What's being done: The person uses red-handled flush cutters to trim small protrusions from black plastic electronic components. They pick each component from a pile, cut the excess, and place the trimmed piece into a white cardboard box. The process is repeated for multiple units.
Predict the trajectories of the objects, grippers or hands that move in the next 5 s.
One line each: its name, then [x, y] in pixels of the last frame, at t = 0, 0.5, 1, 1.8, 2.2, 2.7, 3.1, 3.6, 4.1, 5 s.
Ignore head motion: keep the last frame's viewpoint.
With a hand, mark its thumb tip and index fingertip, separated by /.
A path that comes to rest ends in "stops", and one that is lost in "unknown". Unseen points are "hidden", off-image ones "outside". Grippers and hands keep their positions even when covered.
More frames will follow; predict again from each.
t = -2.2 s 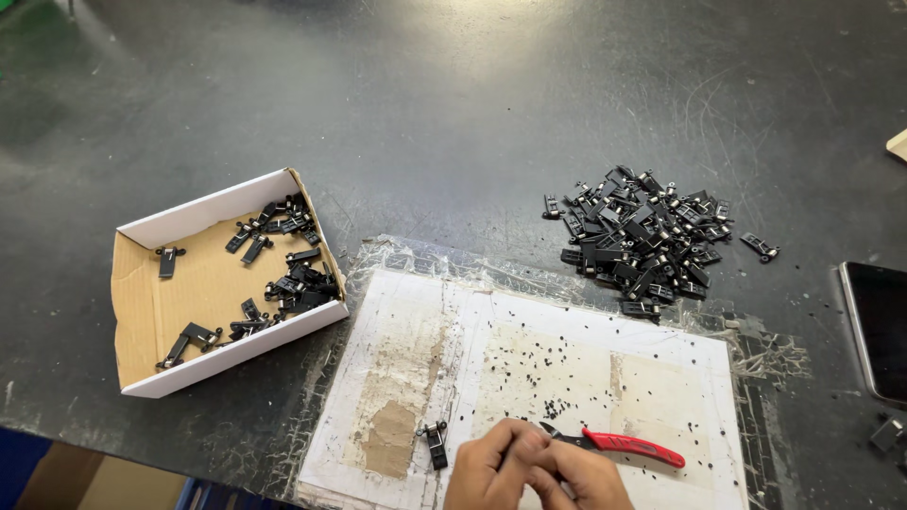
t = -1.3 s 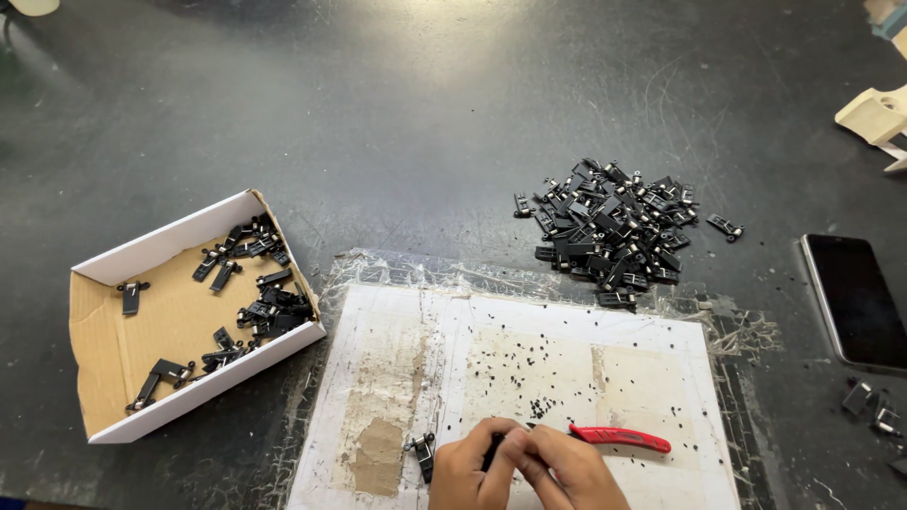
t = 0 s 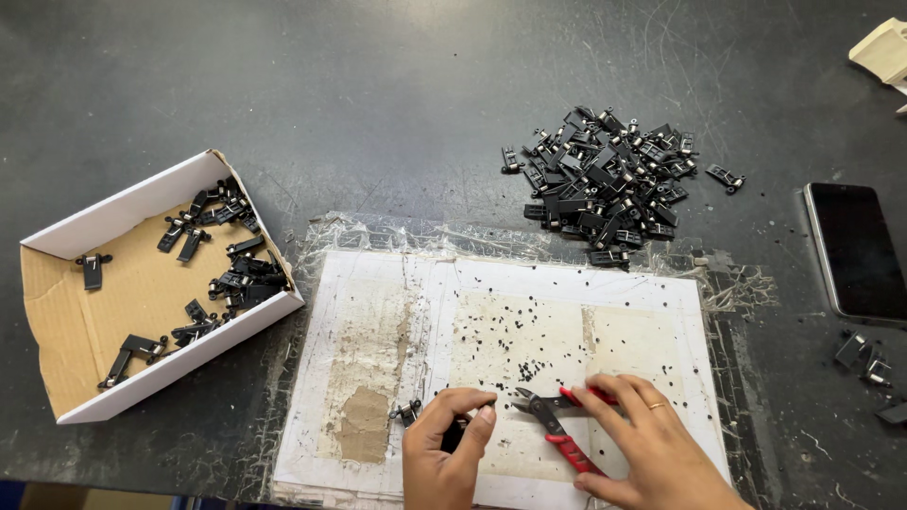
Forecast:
red-handled flush cutters: [564, 417] [565, 446] [566, 463] [571, 467] [574, 447] [588, 404] stops
black plastic component: [455, 432] [471, 448] [473, 460] [480, 466] [477, 458] [509, 489] [494, 464] [506, 460] [512, 472] hidden
black plastic component: [408, 415] [408, 415] [408, 415] [408, 415] [408, 415] [408, 415] [408, 415] [408, 415] [408, 415] [438, 436]
left hand: [487, 413]/[491, 403] [510, 432]/[511, 421] [512, 446]/[515, 439] [523, 453]/[522, 445] [519, 439]/[521, 430] [524, 450]/[536, 445] [473, 423]/[499, 398] [498, 457]/[492, 427] [517, 486]/[510, 453] [457, 433]/[444, 412]
right hand: [576, 478]/[577, 387] [551, 465]/[541, 406] [552, 478]/[541, 420] [565, 493]/[543, 428] [565, 479]/[550, 414] [546, 474]/[543, 451] [510, 494]/[520, 472] [542, 467]/[534, 449] [547, 479]/[540, 472] [544, 409]/[534, 390]

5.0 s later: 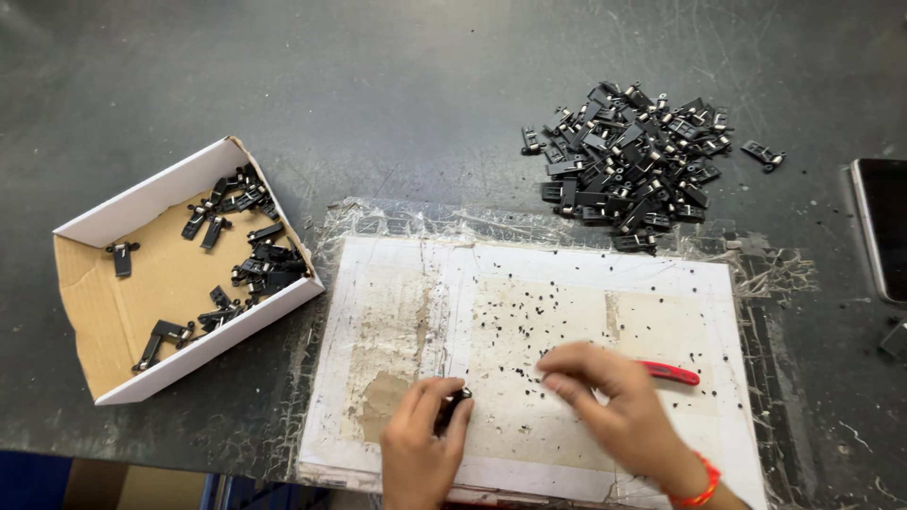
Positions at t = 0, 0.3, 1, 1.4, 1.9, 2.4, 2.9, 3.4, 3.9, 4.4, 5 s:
red-handled flush cutters: [658, 371] [658, 371] [658, 371] [658, 371] [594, 388] [565, 453] [565, 462] [562, 454] [562, 459] [562, 458] [582, 387]
black plastic component: [449, 408] [511, 442] [495, 435] [485, 438] [470, 444] [484, 447] [482, 455] [475, 451] [479, 453] [480, 453] [514, 464]
left hand: [469, 407]/[456, 386] [503, 421]/[505, 404] [513, 417]/[506, 425] [441, 395]/[455, 393] [504, 424]/[504, 410] [519, 429]/[522, 424] [520, 439]/[522, 434] [513, 435]/[514, 427] [516, 436]/[517, 429] [518, 437]/[519, 430] [508, 444]/[522, 444]
right hand: [553, 384]/[544, 365] [529, 447]/[517, 409] [525, 440]/[530, 441] [564, 418]/[561, 433] [594, 449]/[594, 360] [552, 475]/[545, 407] [553, 482]/[537, 417] [554, 479]/[538, 414] [542, 483]/[539, 408] [561, 478]/[537, 422] [545, 456]/[541, 424]

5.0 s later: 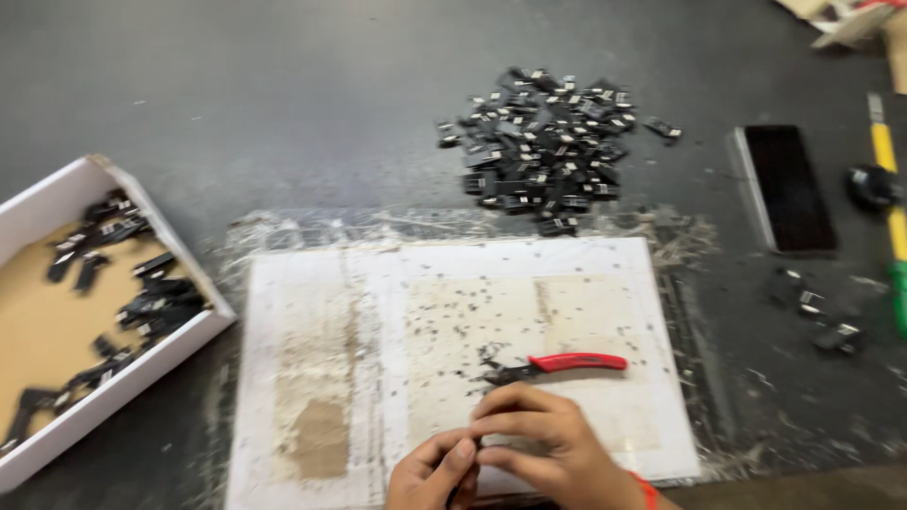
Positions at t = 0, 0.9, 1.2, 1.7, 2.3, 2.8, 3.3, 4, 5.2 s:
white cardboard box: [92, 315] [92, 315] [92, 315] [92, 315] [85, 324] outside [170, 329] outside [9, 336]
bunch of black plastic components: [139, 295] [139, 295] [139, 295] [139, 295] [139, 295] [102, 330] [239, 357] [296, 360] [296, 360]
black plastic component: [465, 470] [452, 441] [465, 449] [472, 445] hidden hidden hidden hidden hidden
left hand: [460, 447]/[475, 444] [446, 440]/[434, 415] [457, 448]/[448, 427] [480, 452]/[467, 436] outside outside outside outside [223, 296]/[218, 281]
right hand: [491, 460]/[483, 427] [502, 434]/[495, 424] [495, 443]/[489, 431] [504, 440]/[499, 432] [575, 311]/[574, 292] [587, 312]/[585, 309] [588, 336]/[585, 326] [588, 342]/[583, 331] [572, 339]/[568, 329]

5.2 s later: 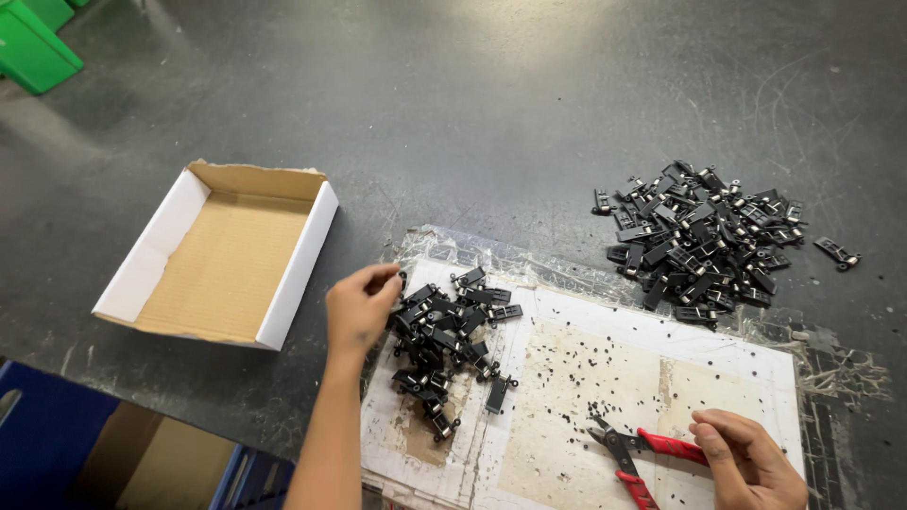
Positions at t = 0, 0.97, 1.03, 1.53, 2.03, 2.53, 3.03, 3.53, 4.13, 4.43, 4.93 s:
left hand: [400, 271]/[398, 258] [604, 485]/[606, 479] [608, 480]/[609, 475] unknown
right hand: [707, 430]/[704, 418] [604, 476]/[604, 466] [604, 450]/[606, 442] unknown

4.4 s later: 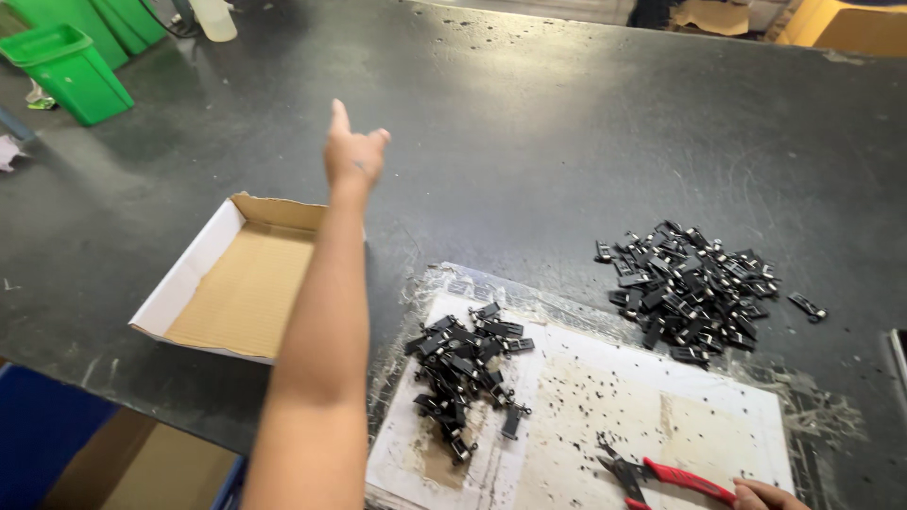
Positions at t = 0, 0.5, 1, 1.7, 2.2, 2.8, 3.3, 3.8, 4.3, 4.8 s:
red-handled flush cutters: [643, 482] [643, 482] [643, 482] [643, 482] [643, 482] [643, 482] [661, 507] outside outside outside
black plastic component: [513, 421] [513, 421] [524, 416] [564, 509] [556, 506] [544, 501] [525, 495] outside [529, 504] outside
left hand: [400, 109]/[322, 58] [456, 361]/[455, 354] [537, 430]/[526, 410] outside/[565, 488] [567, 461]/[568, 463] [578, 488]/[581, 478] [571, 485]/[569, 473] [583, 509]/[585, 493] [574, 499]/[571, 492] [577, 503]/[575, 498]
right hand: [716, 450]/[718, 447] [764, 470]/[764, 471] [639, 508]/[641, 497] outside outside outside/[606, 488] outside/[650, 472] outside/[607, 495] outside/[601, 484] outside/[594, 495]

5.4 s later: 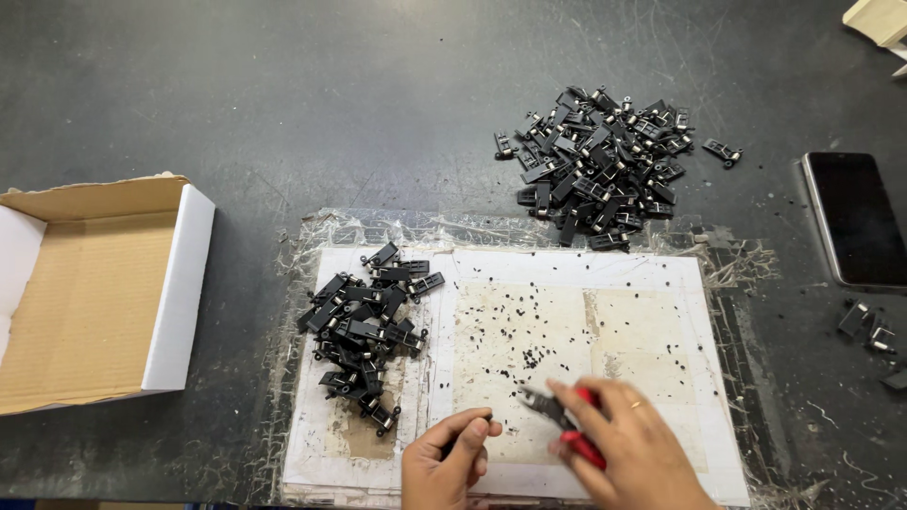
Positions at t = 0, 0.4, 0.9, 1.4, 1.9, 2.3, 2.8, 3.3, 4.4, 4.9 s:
red-handled flush cutters: [571, 418] [581, 387] [581, 387] [581, 387] [581, 387] [581, 387] [581, 387] [581, 387] [581, 387] [593, 416]
black plastic component: [453, 445] [502, 477] [499, 453] [506, 436] [514, 433] hidden hidden hidden hidden hidden
black plastic component: hidden hidden hidden hidden hidden hidden [497, 392] [493, 420] [498, 449] [463, 455]
left hand: [482, 423]/[489, 416] [513, 436]/[527, 437] [476, 404]/[488, 380] [499, 434]/[485, 405] [516, 444]/[506, 425] [406, 355]/[419, 323] [489, 406]/[488, 368] [512, 414]/[501, 421] [520, 425]/[522, 409] [500, 431]/[497, 417]
right hand: [555, 447]/[552, 384] [533, 456]/[529, 428] [511, 461]/[515, 438] [538, 434]/[527, 418] [541, 428]/[540, 420] [618, 298]/[599, 285] [528, 396]/[520, 389] [527, 427]/[525, 427] [539, 430]/[522, 423] [602, 449]/[580, 380]

